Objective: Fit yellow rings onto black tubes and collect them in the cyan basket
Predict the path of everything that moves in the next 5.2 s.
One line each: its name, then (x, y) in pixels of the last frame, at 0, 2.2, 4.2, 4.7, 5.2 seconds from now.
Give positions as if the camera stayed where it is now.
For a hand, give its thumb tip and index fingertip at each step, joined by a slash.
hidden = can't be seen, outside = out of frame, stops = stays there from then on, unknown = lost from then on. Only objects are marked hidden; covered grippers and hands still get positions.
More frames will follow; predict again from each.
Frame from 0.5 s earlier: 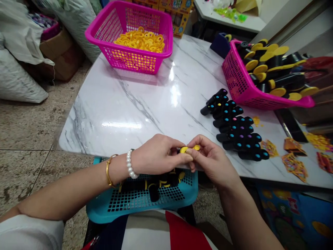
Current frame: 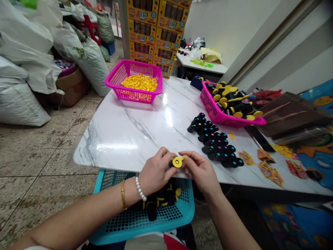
pink plastic basket: (135, 81) (138, 96) hidden (130, 88) (135, 87)
heap of yellow rings: (139, 83) (140, 100) (156, 123) stops
left hand: (178, 170)/(179, 160) (147, 117)/(150, 117) unknown
right hand: (185, 156)/(181, 156) (189, 162)/(188, 154) (158, 117)/(161, 109) (160, 156)/(163, 130) (169, 148)/(165, 139)

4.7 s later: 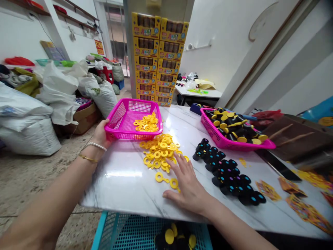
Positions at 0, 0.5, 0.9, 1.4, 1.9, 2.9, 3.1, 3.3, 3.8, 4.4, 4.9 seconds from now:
black tube: (197, 156) (197, 156) (197, 156) (197, 156) (183, 187) (180, 201) (178, 201) (179, 199) (181, 205) (192, 236) hidden
yellow ring with tab: (174, 183) (173, 183) (183, 194) (190, 187) (198, 204) (186, 199) (186, 201) (186, 201) (186, 202) (197, 233) hidden
left hand: (112, 120)/(117, 122) (125, 124)/(123, 118) (141, 132)/(140, 120) (199, 161)/(192, 146) (184, 193)/(185, 183) (189, 209)/(187, 199) (186, 197)/(185, 203) (186, 200)/(187, 196) (189, 208)/(187, 197) (200, 242)/(197, 228) (163, 180)/(163, 173)
right hand: (166, 190)/(166, 160) (174, 181)/(170, 170) (183, 216)/(180, 201) (192, 197)/(193, 183) (200, 205)/(195, 204) (183, 196)/(183, 191) (183, 193)/(182, 189) (183, 192)/(185, 190) (190, 196)/(186, 189) (193, 235)/(187, 230) outside/(184, 225)

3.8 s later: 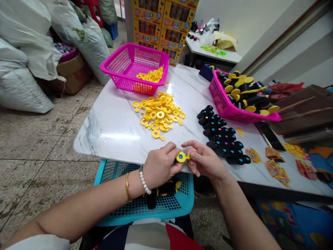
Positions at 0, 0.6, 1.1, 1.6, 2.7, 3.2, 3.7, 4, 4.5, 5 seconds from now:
black tube: (176, 159) (183, 180) hidden hidden hidden hidden hidden hidden hidden hidden
yellow ring with tab: (181, 157) (188, 179) hidden hidden hidden hidden hidden hidden hidden hidden
black tube: hidden hidden hidden hidden (188, 154) (185, 155) (185, 157) (185, 156) (185, 158) (188, 183)
yellow ring with tab: (156, 134) (156, 134) (161, 135) (213, 167) (200, 160) (192, 155) (191, 155) (192, 154) (190, 155) (194, 183)
left hand: (183, 161)/(183, 154) (190, 184)/(189, 175) (161, 138)/(162, 132) (213, 161)/(209, 162) (190, 161)/(191, 153) (192, 161)/(192, 156) (196, 161)/(196, 155) (193, 162)/(188, 160) (191, 162)/(188, 157) (196, 192)/(192, 176)
right hand: (187, 152)/(183, 147) (186, 180)/(180, 176) (173, 193)/(175, 173) (210, 167)/(211, 161) (203, 161)/(200, 157) (192, 150)/(194, 150) (193, 152)/(194, 147) (208, 145)/(202, 147) (193, 152)/(194, 152) (192, 189)/(186, 172)

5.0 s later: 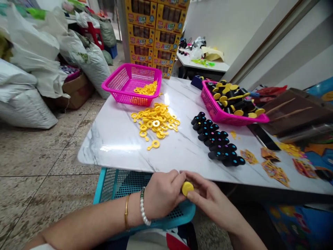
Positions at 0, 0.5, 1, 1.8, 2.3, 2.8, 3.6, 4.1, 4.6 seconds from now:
black tube: hidden hidden hidden (181, 162) (178, 164) (178, 164) (184, 210) hidden hidden
yellow ring with tab: (156, 144) (162, 152) (205, 177) (197, 168) (182, 163) (183, 163) (189, 207) hidden hidden
yellow ring with tab: hidden hidden hidden hidden hidden hidden hidden (154, 146) (185, 148)
left hand: (191, 197)/(187, 182) (160, 153)/(158, 153) (204, 169)/(207, 164) (181, 168)/(183, 159) (188, 167)/(183, 165) (188, 171)/(185, 162) (193, 220)/(190, 199) (153, 149)/(153, 149) (183, 151)/(187, 147)
right hand: (186, 194)/(181, 178) (172, 198)/(178, 180) (208, 178)/(204, 172) (202, 164)/(201, 166) (185, 156)/(189, 160) (191, 158)/(189, 163) (182, 210)/(177, 196) (173, 194)/(173, 183) (206, 180)/(207, 180)

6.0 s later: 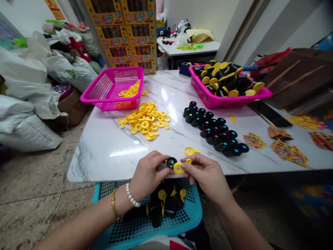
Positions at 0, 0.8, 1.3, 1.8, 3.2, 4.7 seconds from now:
black tube: (171, 162) (170, 164) (171, 166) (169, 167) (161, 209) hidden
yellow ring with tab: (179, 168) (174, 164) (175, 164) (174, 164) (170, 206) hidden
left hand: (169, 169)/(171, 159) (180, 174)/(175, 162) (180, 173)/(175, 165) (178, 170)/(177, 158) (174, 219)/(176, 200) (141, 134)/(143, 122)
right hand: (181, 162)/(182, 162) (175, 157)/(180, 160) (173, 157)/(180, 160) (177, 161)/(179, 164) (182, 199)/(168, 211) (184, 189)/(180, 181)

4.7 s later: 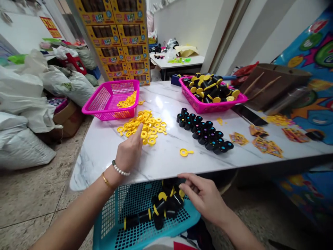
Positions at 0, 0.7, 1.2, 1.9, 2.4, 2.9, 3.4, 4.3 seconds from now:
black tube: hidden hidden (197, 136) (182, 155) (178, 155) (179, 155) (178, 157) (170, 195)
yellow ring with tab: (184, 152) (196, 173) (201, 174) (192, 160) (186, 154) (185, 154) (184, 155) (181, 192)
yellow ring with tab: hidden (187, 151) (169, 138) stops
left hand: (140, 140)/(142, 128) (188, 153)/(188, 149) (203, 137)/(197, 130) (181, 159)/(184, 148) (182, 159)/(183, 156) (184, 153)/(185, 155) (184, 159)/(183, 153) (189, 215)/(178, 198)
right hand: (182, 185)/(178, 179) (196, 171)/(197, 161) (202, 171)/(200, 168) (192, 155)/(192, 154) (181, 149)/(183, 149) (182, 149)/(185, 150) (183, 150)/(181, 151) (176, 193)/(171, 200)

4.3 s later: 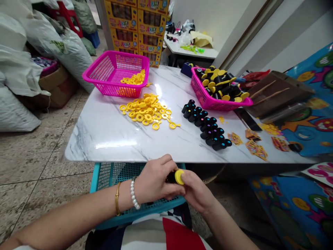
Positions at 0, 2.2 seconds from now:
yellow ring with tab: (173, 126) (184, 148)
left hand: (188, 196)/(178, 182) (166, 126)/(172, 121)
right hand: (178, 176)/(172, 182) (210, 163)/(208, 161)

